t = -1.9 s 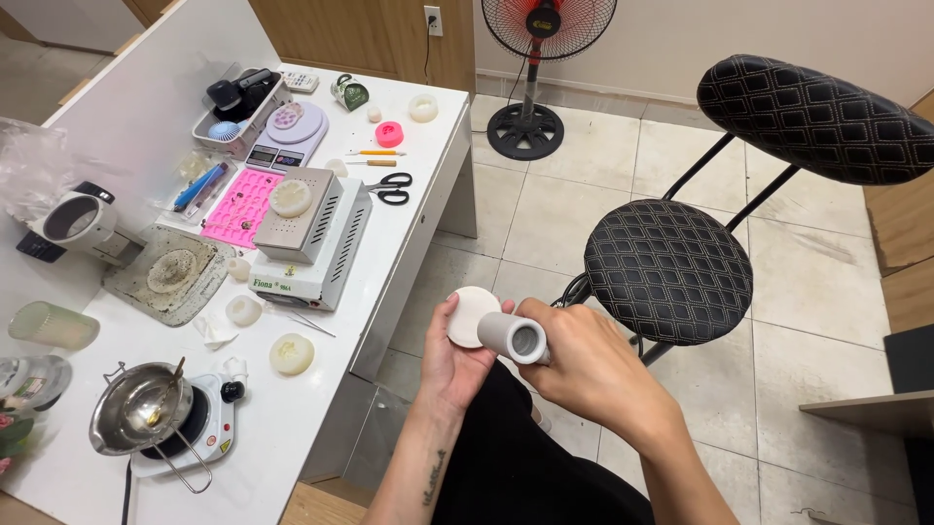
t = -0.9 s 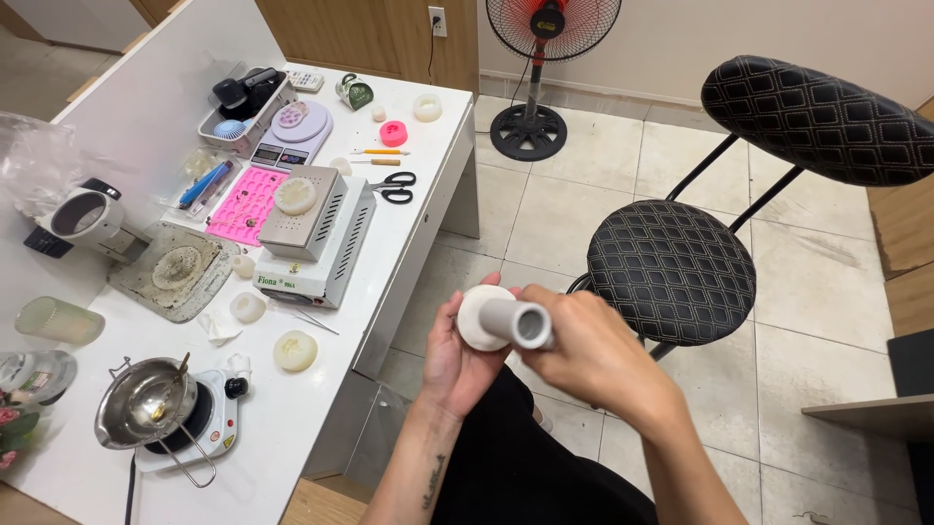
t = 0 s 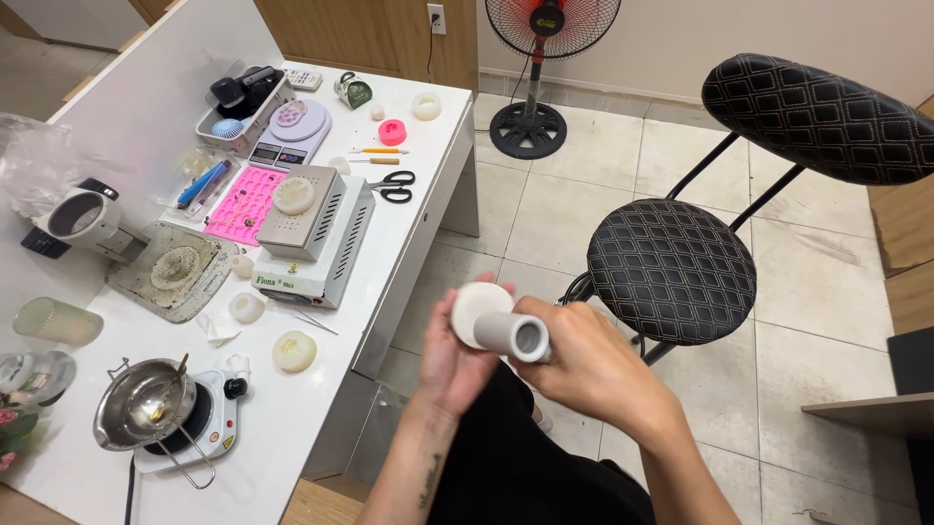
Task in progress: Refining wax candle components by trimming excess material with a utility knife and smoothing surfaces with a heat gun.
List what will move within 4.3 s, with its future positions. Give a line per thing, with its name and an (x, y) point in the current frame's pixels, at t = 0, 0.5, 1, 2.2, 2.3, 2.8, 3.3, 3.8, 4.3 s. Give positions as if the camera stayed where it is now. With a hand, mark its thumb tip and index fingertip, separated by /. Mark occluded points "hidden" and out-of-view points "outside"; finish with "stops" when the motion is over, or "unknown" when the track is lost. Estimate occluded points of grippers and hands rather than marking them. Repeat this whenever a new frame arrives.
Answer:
small grey handheld blower: (515, 335) (521, 331) (539, 318) stops
left hand: (451, 291)/(491, 276) (430, 280)/(467, 263) (433, 283)/(470, 266) (437, 287)/(474, 268) (437, 287)/(477, 269) stops
right hand: (511, 362)/(517, 334) (518, 362)/(519, 332) (537, 346)/(541, 322) (528, 345)/(536, 323) stops

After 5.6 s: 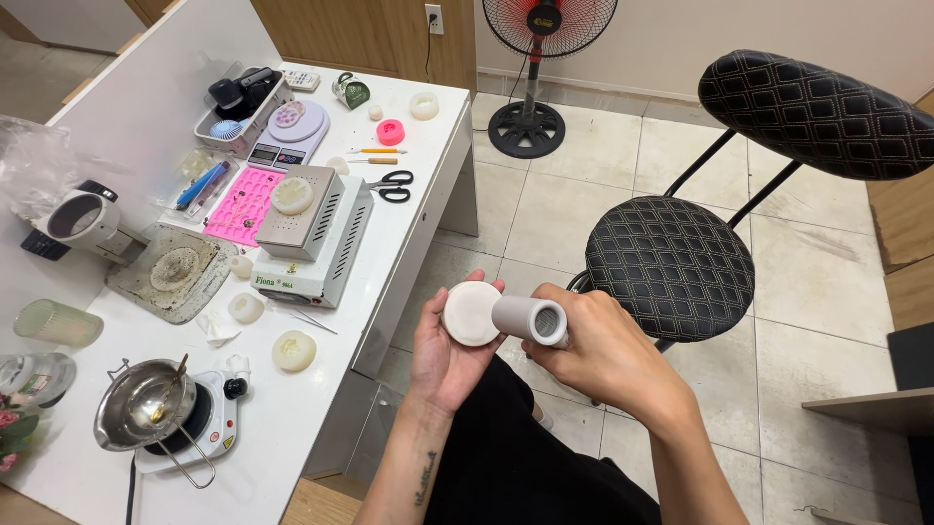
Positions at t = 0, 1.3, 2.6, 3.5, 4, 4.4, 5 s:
round white wax disc: (473, 314) (473, 314) (473, 315) (468, 313) (460, 311) (454, 283) (381, 202)
small grey handheld blower: (533, 319) (531, 320) (531, 321) (526, 323) (518, 325) (507, 299) (450, 232)
left hand: (442, 289)/(481, 273) (444, 291)/(483, 275) (443, 291)/(482, 275) (438, 290)/(476, 273) (430, 290)/(467, 274) (428, 260)/(463, 252) (347, 187)/(378, 173)
right hand: (527, 349)/(533, 322) (522, 347)/(530, 325) (523, 352)/(530, 327) (518, 351)/(525, 328) (503, 346)/(512, 327) (487, 305)/(499, 289) (452, 212)/(415, 198)

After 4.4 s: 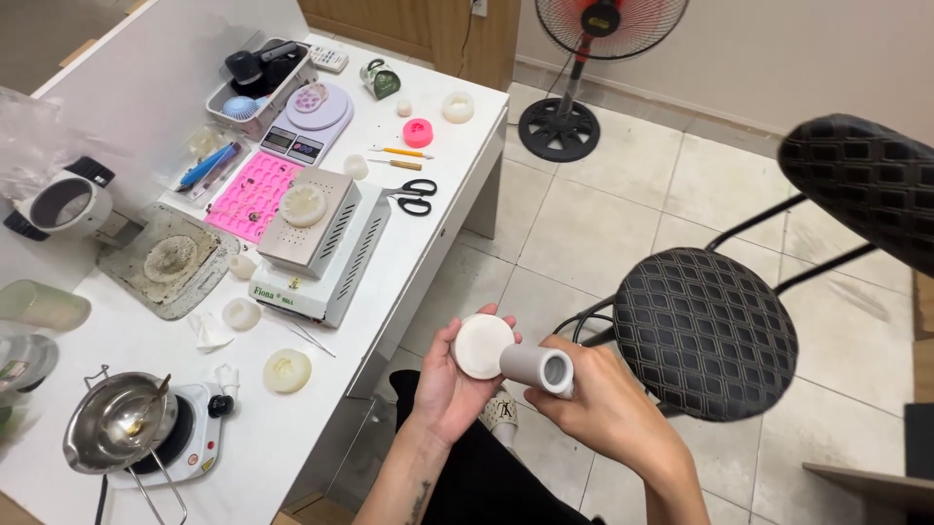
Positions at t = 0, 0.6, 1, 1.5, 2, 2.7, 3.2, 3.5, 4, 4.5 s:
round white wax disc: (482, 346) (406, 252) (311, 333) (144, 472) outside outside outside outside outside outside
small grey handheld blower: (540, 367) (477, 274) (413, 294) (308, 262) (31, 358) (88, 387) (85, 388) (68, 363) stops
blue utility knife: (207, 166) (207, 166) (207, 166) (207, 166) (207, 166) (207, 166) (207, 166) (207, 166) (207, 166) (208, 200)
left hand: (455, 319)/(494, 307) (369, 236)/(405, 215) (261, 334)/(290, 296) (73, 498)/(115, 431) outside outside outside outside outside/(19, 498) outside
right hand: (522, 395)/(536, 373) (489, 282)/(446, 256) (408, 280)/(376, 298) (281, 263)/(268, 312) outside (68, 390)/(52, 391) (75, 360)/(38, 393) (23, 354)/outside (199, 178)/(205, 171) (220, 196)/(212, 187)

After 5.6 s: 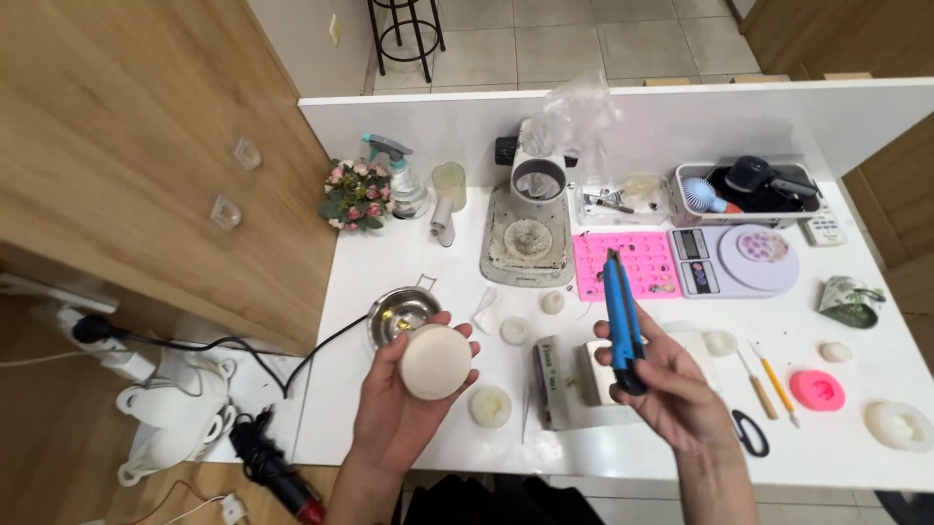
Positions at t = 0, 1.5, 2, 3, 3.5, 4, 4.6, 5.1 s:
round white wax disc: (435, 362) (422, 353) (434, 368) (425, 373) (424, 376) (424, 382) (424, 389) (422, 394)
blue utility knife: (623, 321) (479, 438) (500, 429) (549, 395) (525, 437) (518, 441) (514, 447) (558, 407)
left hand: (400, 335)/(446, 317) (377, 324)/(433, 306) (391, 327)/(456, 325) (384, 339)/(443, 333) (376, 331)/(448, 338) (380, 335)/(453, 353) (381, 338)/(453, 358) (388, 346)/(454, 363)
right hand: (644, 365)/(613, 302) (516, 475)/(503, 417) (547, 461)/(522, 410) (565, 447)/(565, 391) (577, 469)/(553, 421) (572, 467)/(544, 425) (566, 474)/(540, 432) (595, 449)/(583, 409)

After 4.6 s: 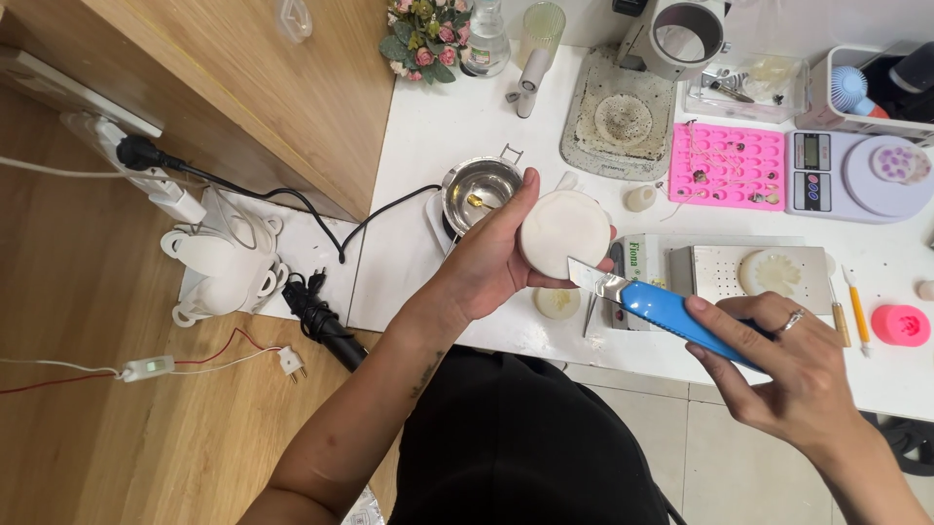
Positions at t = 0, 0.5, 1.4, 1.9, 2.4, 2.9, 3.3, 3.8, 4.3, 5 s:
blue utility knife: (661, 308) (718, 275) (683, 284) (683, 285) (682, 289) (678, 289) (667, 294) (698, 279) (683, 279) (677, 283)
left hand: (528, 168)/(602, 206) (533, 178)/(601, 212) (547, 190)/(584, 211) (545, 190)/(583, 206) (545, 189)/(584, 207) (542, 189)/(583, 204) (537, 183)/(580, 197) stops
right hand: (696, 343)/(691, 297) (743, 323)/(725, 284) (731, 304)/(691, 299) (730, 307)/(690, 302) (726, 310)/(687, 304) (721, 312)/(682, 299) (714, 315)/(676, 308) (742, 298)/(700, 291) (726, 297)/(689, 290) (719, 301)/(680, 293)

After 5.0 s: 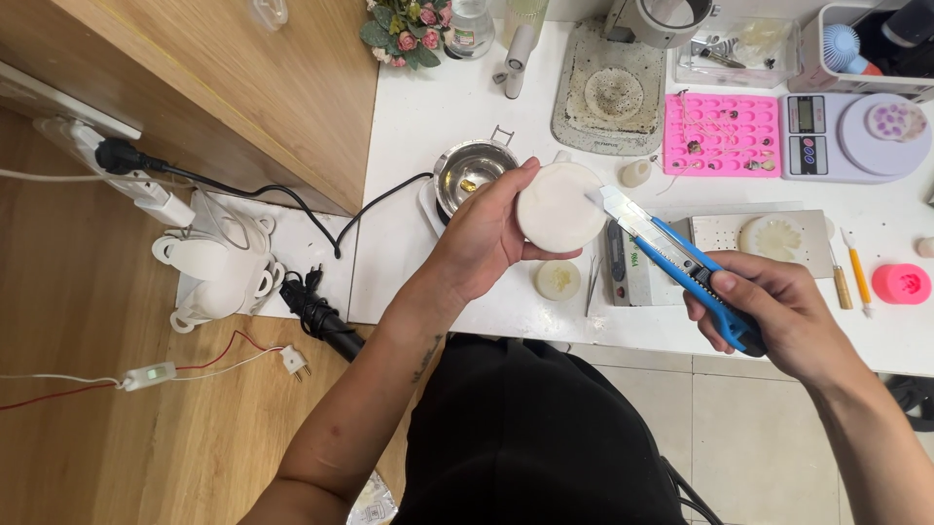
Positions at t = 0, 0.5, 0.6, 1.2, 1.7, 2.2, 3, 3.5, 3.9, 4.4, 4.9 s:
round white wax disc: (560, 207) (559, 202) (559, 198) (546, 206) (539, 220) (540, 219) (544, 218) (544, 217) (540, 212) (529, 220) (477, 210)
blue utility knife: (677, 261) (671, 263) (662, 265) (665, 239) (655, 229) (653, 231) (651, 238) (649, 248) (642, 250) (669, 206) (596, 184)
left hand: (526, 162)/(572, 175) (523, 163)/(571, 171) (521, 159)/(569, 165) (507, 165)/(557, 175) (514, 172)/(552, 186) (517, 171)/(550, 184) (519, 171)/(550, 179) (517, 171)/(548, 178) (513, 168)/(549, 176) (491, 173)/(540, 185) (443, 171)/(491, 175)
right hand: (720, 277)/(680, 271) (712, 279)/(674, 275) (707, 281)/(671, 279) (711, 255)/(674, 252) (695, 239)/(662, 246) (690, 241)/(660, 254) (685, 249)/(652, 249) (682, 258)/(648, 257) (681, 260)/(648, 256) (702, 221)/(672, 234) (628, 206)/(600, 216)

